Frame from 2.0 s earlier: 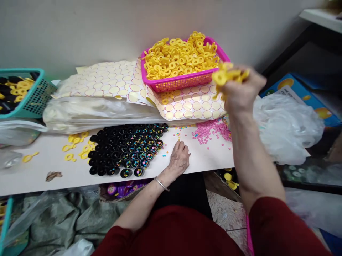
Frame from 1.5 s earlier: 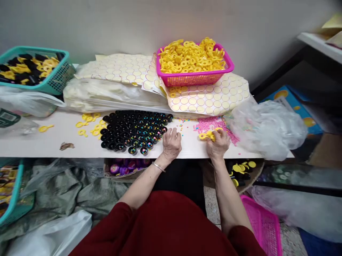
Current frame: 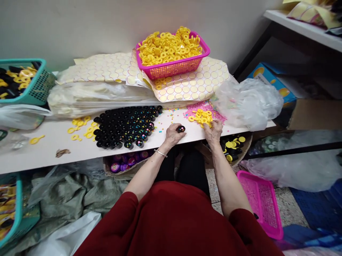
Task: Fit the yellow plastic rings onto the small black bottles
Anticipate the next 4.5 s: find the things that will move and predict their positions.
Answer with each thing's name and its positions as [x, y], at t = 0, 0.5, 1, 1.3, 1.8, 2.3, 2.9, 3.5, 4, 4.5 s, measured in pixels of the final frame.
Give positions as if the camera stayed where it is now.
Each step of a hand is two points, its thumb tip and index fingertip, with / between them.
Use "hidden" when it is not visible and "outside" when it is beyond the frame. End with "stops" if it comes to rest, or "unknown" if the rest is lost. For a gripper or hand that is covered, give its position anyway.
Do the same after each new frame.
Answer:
small black bottle: [181, 129] [182, 130] [180, 132] [181, 132] [182, 134] [183, 134] [181, 134] [182, 136] [181, 133] [188, 146]
yellow plastic ring: hidden [207, 129] [189, 133] [189, 129] [182, 130] [184, 132] [182, 132] [182, 133] [182, 130] [188, 144]
left hand: [184, 133]/[182, 126] [183, 135]/[183, 127] [183, 136]/[182, 131] [184, 135]/[183, 132] [179, 134]/[182, 131] [182, 128]/[185, 130] [181, 127]/[183, 129] [181, 126]/[182, 130] [182, 132]/[181, 127] [189, 147]/[189, 145]
right hand: [205, 123]/[208, 123] [208, 121]/[205, 123] [186, 134]/[189, 132] [186, 130]/[187, 128] [180, 132]/[181, 130] [183, 127]/[182, 131] [181, 124]/[182, 130] [183, 123]/[182, 129] [187, 134]/[187, 135] [190, 149]/[192, 139]

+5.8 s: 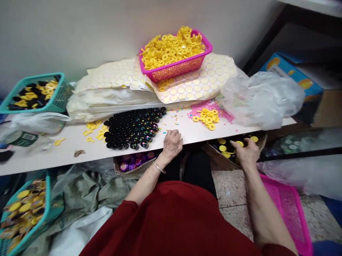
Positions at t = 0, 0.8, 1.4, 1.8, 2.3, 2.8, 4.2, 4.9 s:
small black bottle: hidden hidden [181, 134] [184, 134] [183, 136] [183, 137] [194, 160] [197, 171]
yellow plastic ring: hidden [212, 126] [186, 133] [183, 132] [183, 133] [183, 134] [195, 157] [198, 168]
left hand: [181, 138]/[181, 138] [158, 126]/[157, 126] [185, 138]/[184, 131] [173, 132]/[176, 130] [181, 128]/[183, 134] [182, 128]/[183, 133] [197, 164]/[199, 155] [199, 178]/[205, 169]

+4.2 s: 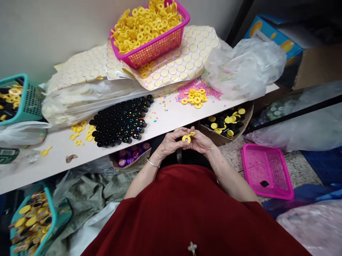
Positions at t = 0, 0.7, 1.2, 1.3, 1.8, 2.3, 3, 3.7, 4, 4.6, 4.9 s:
small black bottle: [186, 141] [191, 150] [200, 123] [214, 120] hidden hidden hidden hidden hidden hidden hidden
yellow plastic ring: [186, 139] [191, 148] [201, 127] [213, 122] hidden hidden hidden hidden hidden hidden hidden
small black bottle: hidden hidden hidden hidden [140, 124] [142, 122] [170, 119] [171, 119] [169, 120] [173, 119] [172, 122]
yellow plastic ring: hidden hidden hidden hidden hidden hidden [196, 103] [177, 113] [171, 117] stops
left hand: [189, 144]/[191, 135] [193, 157]/[198, 147] [184, 141]/[182, 129] [169, 128]/[165, 123] [145, 124]/[139, 124] [145, 122]/[141, 122] [174, 120]/[170, 117] [174, 123]/[172, 117] [173, 122]/[171, 119] [170, 114]/[171, 117] [170, 113]/[172, 118]
right hand: [186, 128]/[183, 133] [190, 152]/[181, 143] [195, 129]/[198, 122] [204, 122]/[210, 116] [213, 116]/[216, 112] [198, 103]/[199, 101] [195, 103]/[194, 106] [175, 113]/[177, 110] [169, 119]/[170, 116] [167, 119]/[169, 118] [169, 111]/[170, 116]

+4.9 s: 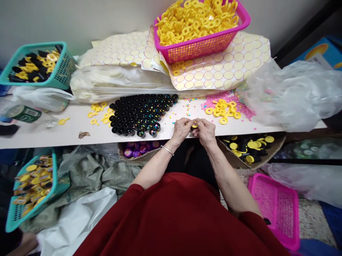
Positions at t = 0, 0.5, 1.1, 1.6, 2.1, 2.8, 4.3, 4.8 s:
small black bottle: [194, 129] [194, 127] [196, 126] [194, 127] [192, 127] [193, 129] [214, 173] hidden
yellow plastic ring: [194, 126] [194, 125] [196, 123] [195, 124] [193, 125] [193, 126] [213, 171] [210, 171]
left hand: [194, 119]/[194, 124] [194, 120]/[193, 125] [194, 116]/[191, 125] [197, 117]/[192, 125] [197, 116]/[190, 125] [197, 118]/[191, 125] [216, 181]/[223, 170] [211, 177]/[215, 171]
right hand: [195, 117]/[193, 122] [194, 118]/[194, 123] [194, 117]/[195, 122] [189, 123]/[192, 124] [189, 122]/[194, 124] [194, 119]/[195, 123] [217, 177]/[208, 158] [209, 176]/[201, 159]

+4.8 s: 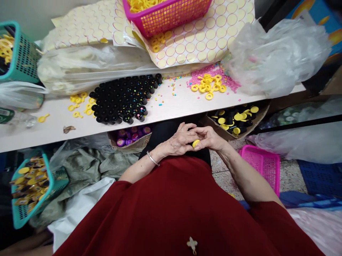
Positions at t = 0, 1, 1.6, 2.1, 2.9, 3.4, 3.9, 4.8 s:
yellow plastic ring: [196, 144] [199, 145] [199, 134] [241, 117] hidden hidden hidden hidden
small black bottle: hidden hidden [140, 117] [140, 117] [147, 119] [176, 109] [178, 108] [179, 108]
yellow plastic ring: hidden hidden hidden hidden [206, 96] [196, 112] [198, 108] [180, 104]
left hand: [198, 149]/[202, 144] [200, 151]/[202, 144] [155, 128]/[154, 128] [137, 126]/[134, 125] [152, 118]/[148, 116] [179, 112]/[179, 106] [182, 113]/[180, 106] [181, 112]/[181, 110]
right hand: [195, 148]/[187, 134] [196, 149]/[188, 138] [192, 139]/[196, 124] [231, 114]/[240, 112] [204, 97]/[208, 95] [197, 113]/[194, 106] [193, 110]/[194, 105] [179, 107]/[178, 103]

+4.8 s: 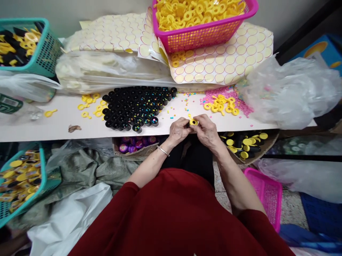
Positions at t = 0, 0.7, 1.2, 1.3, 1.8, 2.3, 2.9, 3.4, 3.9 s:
small black bottle: [192, 124] [192, 126] [193, 128] [193, 129] [194, 131] [208, 155] hidden hidden hidden
yellow plastic ring: [193, 122] [192, 122] [192, 126] [192, 126] [194, 129] [207, 153] [218, 159] [218, 151] hidden
left hand: [192, 128]/[192, 126] [192, 121]/[192, 125] [194, 119]/[193, 123] [195, 118]/[193, 123] [201, 137]/[197, 128] [211, 162]/[212, 153] [221, 169]/[218, 162] [218, 163]/[221, 151] [160, 127]/[154, 125]
right hand: [192, 124]/[191, 119] [192, 124]/[191, 120] [194, 117]/[192, 121] [194, 117]/[193, 122] [202, 125]/[199, 128] [212, 148]/[209, 146] [217, 162]/[212, 152] [219, 148]/[216, 140] [231, 130]/[228, 132]

